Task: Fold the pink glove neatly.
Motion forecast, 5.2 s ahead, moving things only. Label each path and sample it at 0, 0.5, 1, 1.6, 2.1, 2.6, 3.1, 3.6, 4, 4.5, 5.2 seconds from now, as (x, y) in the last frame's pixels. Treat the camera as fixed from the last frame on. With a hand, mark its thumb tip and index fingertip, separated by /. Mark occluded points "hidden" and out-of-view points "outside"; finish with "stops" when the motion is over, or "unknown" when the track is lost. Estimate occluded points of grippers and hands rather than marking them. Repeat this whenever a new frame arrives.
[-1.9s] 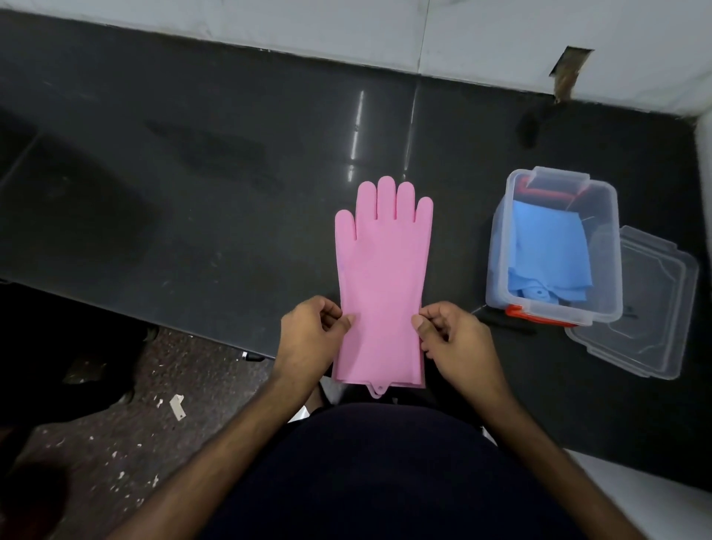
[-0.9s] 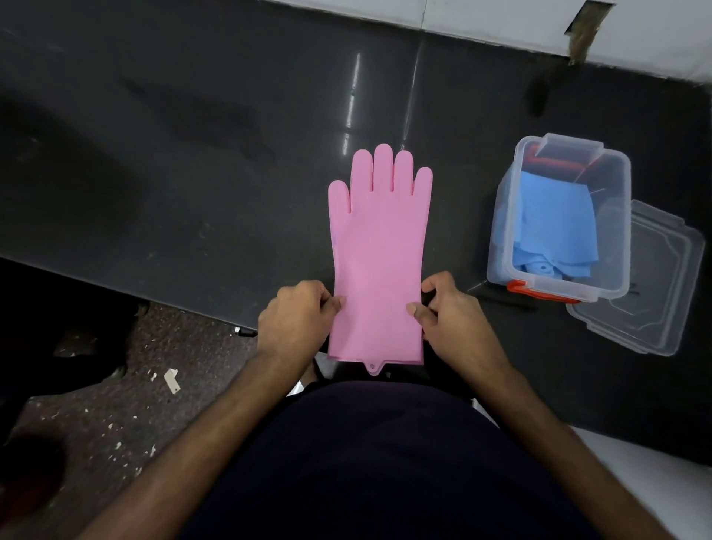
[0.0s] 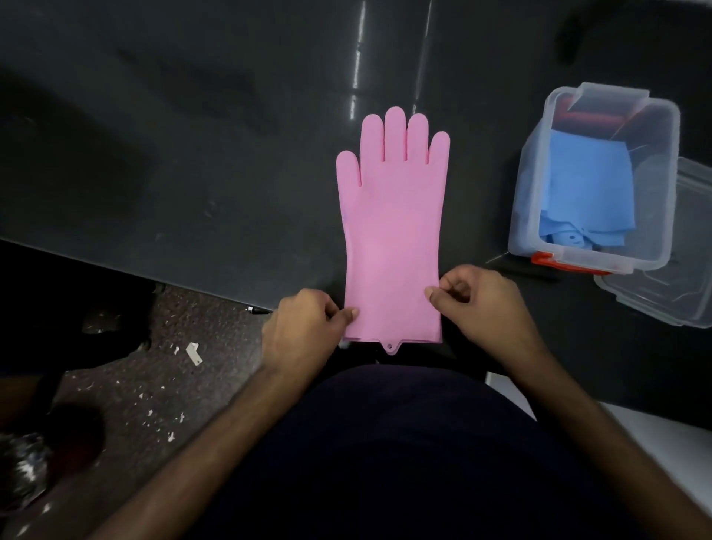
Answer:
pink rubber glove: (393, 230) (395, 238) (412, 256) (404, 266) (406, 261) (411, 263) (414, 260) (433, 243) (421, 256) (415, 256) (404, 255)
left hand: (354, 305)/(334, 324) (356, 314)/(345, 342) (372, 315)/(362, 330) (368, 300)/(365, 286) (373, 303)/(377, 272) (378, 270)/(393, 272) (384, 238)/(381, 268) (391, 226)/(389, 242) (390, 230)/(373, 264) (383, 225)/(385, 260) (380, 213)/(370, 258)
right hand: (429, 287)/(441, 297) (442, 297)/(417, 291) (460, 278)/(459, 271) (452, 281)/(439, 274) (455, 256)/(447, 250) (451, 243)/(447, 235) (448, 243)/(448, 234) (459, 264)/(463, 257) (469, 265)/(465, 273) (464, 250)/(463, 257) (395, 245)/(404, 200)

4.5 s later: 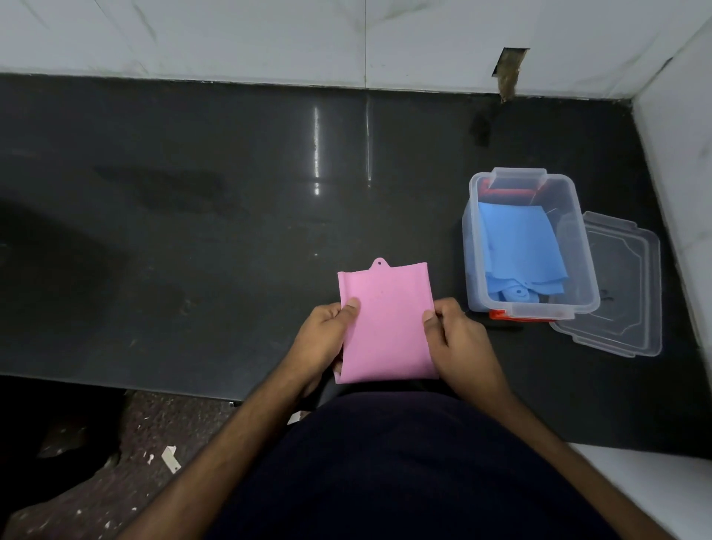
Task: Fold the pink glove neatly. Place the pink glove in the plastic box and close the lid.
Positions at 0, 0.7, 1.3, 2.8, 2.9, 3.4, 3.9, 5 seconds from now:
pink rubber glove: (386, 323) (375, 324) (375, 325) (437, 255) (451, 256) (578, 204) (554, 233) (518, 234)
left hand: (352, 298)/(360, 331) (347, 290)/(344, 332) (384, 333)/(339, 337) (404, 252)/(410, 239) (419, 254)/(426, 244) (529, 179)/(532, 181) (523, 206)/(529, 200) (491, 172)/(495, 178)
right hand: (428, 312)/(429, 318) (366, 316)/(368, 273) (374, 313)/(368, 274) (489, 226)/(473, 215) (506, 228)/(493, 215) (660, 175)/(649, 165) (625, 204)/(604, 209) (561, 225)/(575, 220)

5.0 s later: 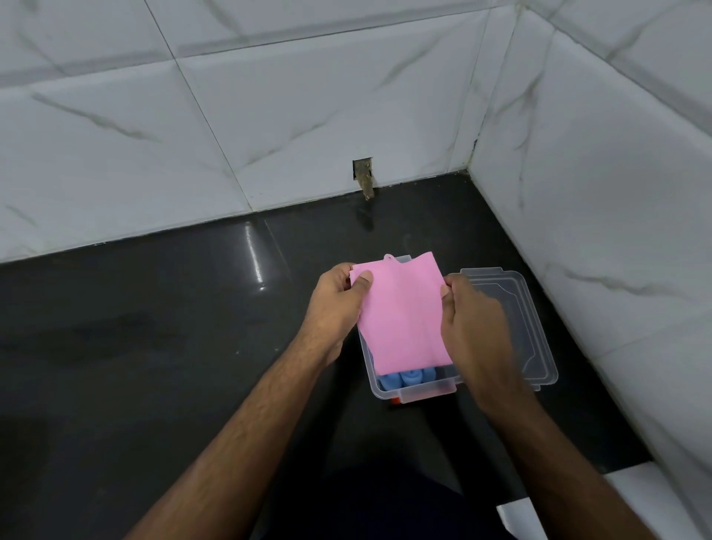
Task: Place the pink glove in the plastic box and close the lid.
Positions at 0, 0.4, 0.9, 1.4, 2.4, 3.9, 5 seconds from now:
left hand: (363, 272)/(370, 273) (361, 271)/(370, 276) (387, 301)/(390, 288) (406, 320)/(385, 275) (417, 334)/(383, 280) (438, 351)/(440, 305) (435, 344)/(432, 300)
right hand: (435, 299)/(447, 289) (447, 274)/(439, 294) (453, 290)/(450, 288) (454, 273)/(445, 295) (447, 299)/(454, 287) (454, 334)/(460, 309) (449, 344)/(455, 322)

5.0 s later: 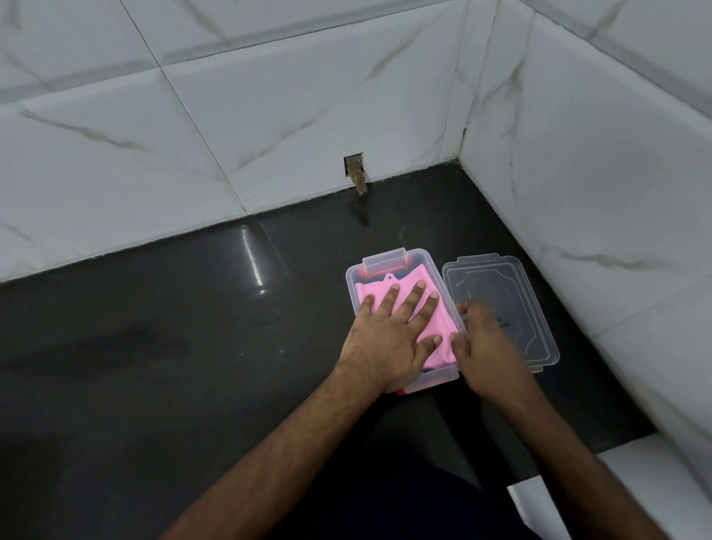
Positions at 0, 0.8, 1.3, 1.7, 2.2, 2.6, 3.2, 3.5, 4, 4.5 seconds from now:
clear plastic lid: (501, 312) (501, 312) (501, 312) (500, 314) (516, 297) (570, 291) (462, 289) (429, 320) (423, 321) (411, 323)
left hand: (437, 332)/(431, 289) (432, 334)/(421, 299) (467, 343)/(456, 342) (499, 335)/(482, 334) (525, 322)/(501, 315) (532, 299)/(518, 259) (416, 249)/(413, 246) (388, 284)/(365, 263) (375, 299)/(353, 267) (363, 302)/(346, 268)
right hand: (451, 332)/(455, 309) (447, 333)/(450, 314) (487, 349)/(487, 325) (504, 379)/(508, 363) (532, 345)/(541, 342) (611, 293)/(600, 287) (524, 295)/(526, 252) (478, 306)/(478, 272) (462, 307)/(468, 278) (448, 315)/(457, 284)

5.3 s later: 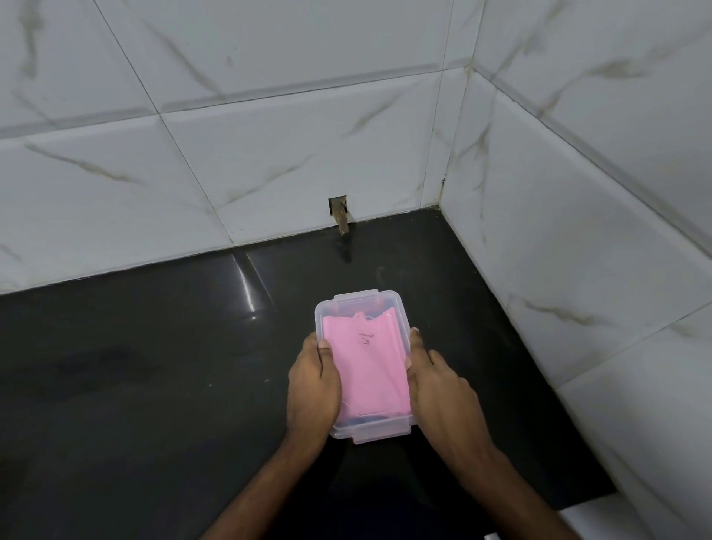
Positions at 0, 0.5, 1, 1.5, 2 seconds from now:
clear plastic box with red handle: (365, 367) (369, 365) (406, 356) (417, 361) (430, 350)
clear plastic lid: (366, 365) (369, 361) (407, 350) (415, 354) (427, 342)
left hand: (320, 338)/(330, 343) (319, 337)/(332, 361) (389, 366)/(397, 385) (412, 390)/(374, 325) (406, 363)/(393, 319)
right hand: (400, 368)/(416, 322) (409, 349)/(412, 329) (445, 367)/(482, 344) (471, 362)/(487, 329) (486, 387)/(477, 363)

